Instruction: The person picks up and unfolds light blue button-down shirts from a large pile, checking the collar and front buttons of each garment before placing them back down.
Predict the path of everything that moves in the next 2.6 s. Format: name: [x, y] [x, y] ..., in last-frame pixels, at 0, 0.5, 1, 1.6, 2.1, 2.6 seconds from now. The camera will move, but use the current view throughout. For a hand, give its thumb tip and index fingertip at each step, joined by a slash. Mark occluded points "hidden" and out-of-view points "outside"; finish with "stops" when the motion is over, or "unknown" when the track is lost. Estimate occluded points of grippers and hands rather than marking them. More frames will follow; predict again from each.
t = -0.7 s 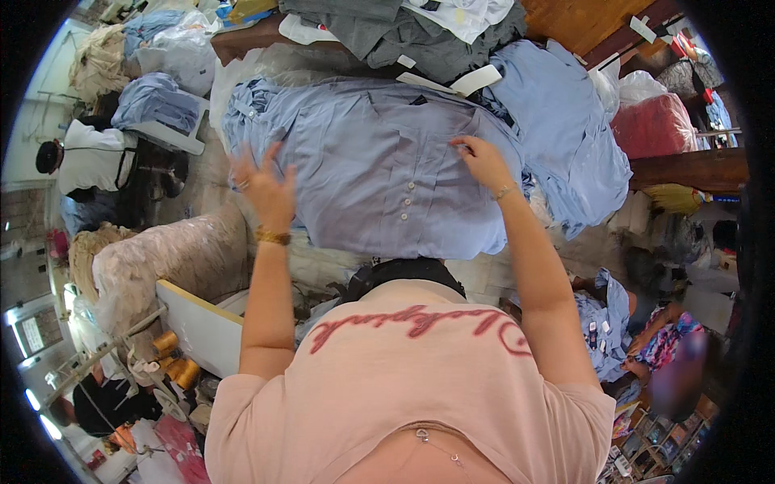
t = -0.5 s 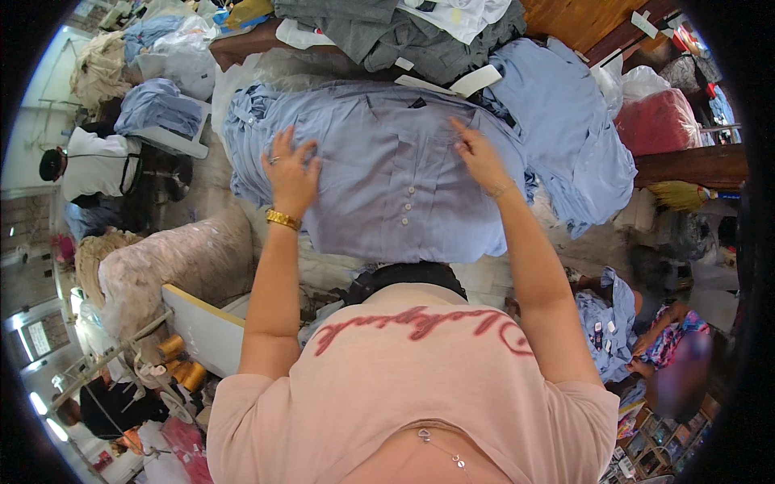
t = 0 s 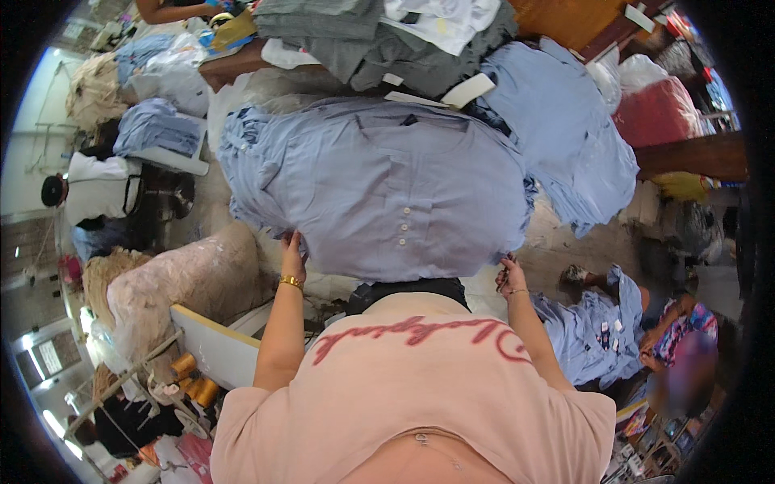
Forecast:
light blue button-down shirt: [397, 200] [397, 197] [462, 129] [508, 104] [390, 206] [383, 205]
left hand: [300, 232]/[291, 231] [273, 249]/[270, 261] [170, 55]/[160, 26] unknown
right hand: [505, 258]/[506, 258] [495, 277]/[498, 274] [685, 242]/[686, 238] unknown

